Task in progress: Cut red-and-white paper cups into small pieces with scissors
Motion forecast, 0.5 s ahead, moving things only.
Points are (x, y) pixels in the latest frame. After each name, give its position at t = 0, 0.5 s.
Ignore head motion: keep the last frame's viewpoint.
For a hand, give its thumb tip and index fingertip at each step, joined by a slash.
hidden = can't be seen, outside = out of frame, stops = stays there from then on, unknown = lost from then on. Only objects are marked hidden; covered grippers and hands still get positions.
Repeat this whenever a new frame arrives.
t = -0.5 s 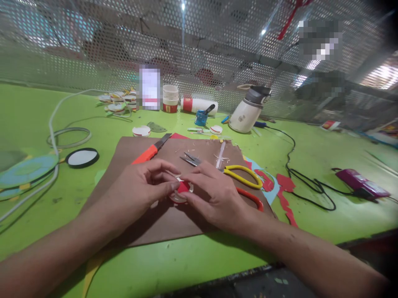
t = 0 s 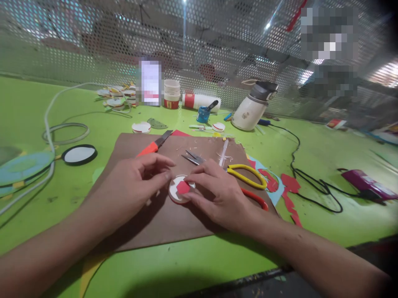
left hand: (173, 174)/(174, 168) (181, 203)/(187, 180)

